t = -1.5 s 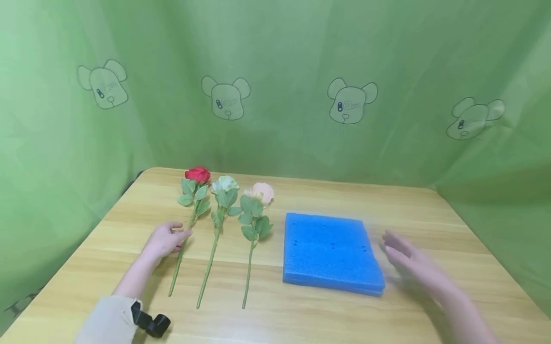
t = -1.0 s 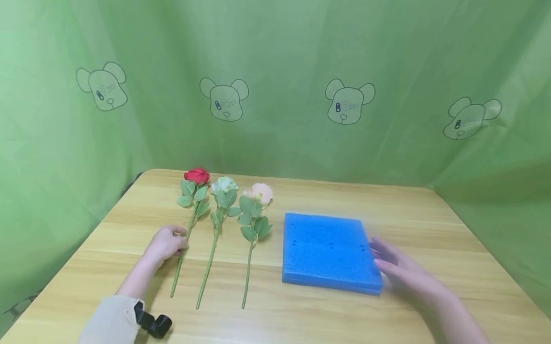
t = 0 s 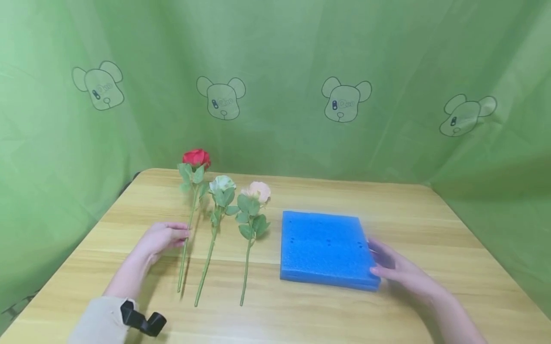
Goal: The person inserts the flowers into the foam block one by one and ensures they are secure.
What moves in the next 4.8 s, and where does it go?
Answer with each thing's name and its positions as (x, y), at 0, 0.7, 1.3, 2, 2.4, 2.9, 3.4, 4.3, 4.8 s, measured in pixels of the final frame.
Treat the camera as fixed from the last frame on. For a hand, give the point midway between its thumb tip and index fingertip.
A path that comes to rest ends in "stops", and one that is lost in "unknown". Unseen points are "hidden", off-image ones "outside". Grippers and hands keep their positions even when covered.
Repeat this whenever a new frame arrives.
red rose: (195, 199) (218, 180) (243, 162) (283, 155) (304, 151) (335, 144) (372, 150) (391, 166) (392, 169)
left hand: (206, 230) (232, 211) (258, 204) (295, 202) (314, 202) (343, 199) (372, 205) (388, 209) (388, 211)

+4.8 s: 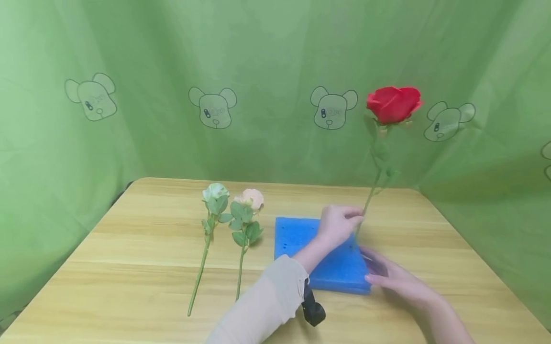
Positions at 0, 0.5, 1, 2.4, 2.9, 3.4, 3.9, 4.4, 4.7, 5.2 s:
left hand: (376, 213) (378, 219) (377, 220) (374, 224) (357, 217) (325, 210) (280, 210) (247, 218) (227, 224) (213, 235)

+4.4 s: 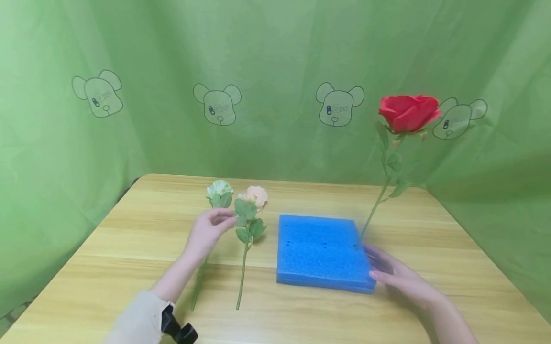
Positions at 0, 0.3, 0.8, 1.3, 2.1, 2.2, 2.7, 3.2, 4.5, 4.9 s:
pale green rose: (215, 223) (215, 223) (215, 223) (215, 223) (215, 224) (215, 224) (216, 224) (214, 208) (238, 180) (256, 169)
left hand: (250, 215) (230, 221) (216, 231) (218, 242) (224, 248) (224, 249) (225, 249) (224, 240) (249, 219) (267, 214)

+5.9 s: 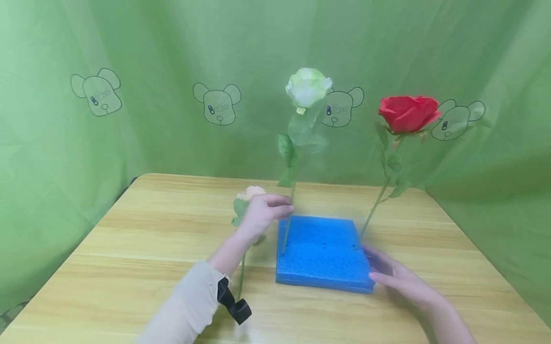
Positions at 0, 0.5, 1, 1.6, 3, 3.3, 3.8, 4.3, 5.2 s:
pale green rose: (297, 157) (318, 158) (331, 161) (336, 166) (343, 173) (345, 177) (344, 182) (345, 185) (342, 187)
left hand: (306, 204) (325, 207) (338, 207) (345, 208) (349, 213) (349, 215) (347, 219) (347, 223) (346, 223)

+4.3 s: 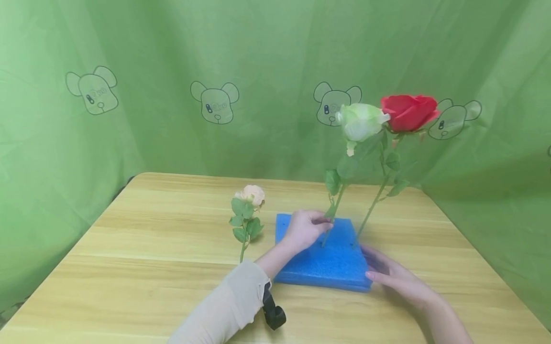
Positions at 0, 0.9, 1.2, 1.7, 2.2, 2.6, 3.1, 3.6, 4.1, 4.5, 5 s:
left hand: (346, 222) (344, 222) (343, 223) (333, 220) (301, 212) (280, 211) (257, 225) (253, 239) (257, 247) (259, 251) (258, 254)

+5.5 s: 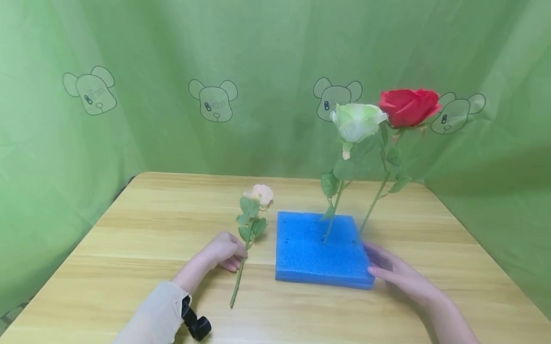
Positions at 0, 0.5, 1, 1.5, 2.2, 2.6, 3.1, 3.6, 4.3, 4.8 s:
light pink rose: (251, 229) (254, 228) (252, 209) (255, 186) (264, 168) (275, 164) (288, 168) (293, 173) (292, 183) (293, 188)
left hand: (261, 253) (263, 255) (264, 241) (266, 221) (280, 206) (289, 202) (300, 204) (304, 206) (303, 214) (303, 219)

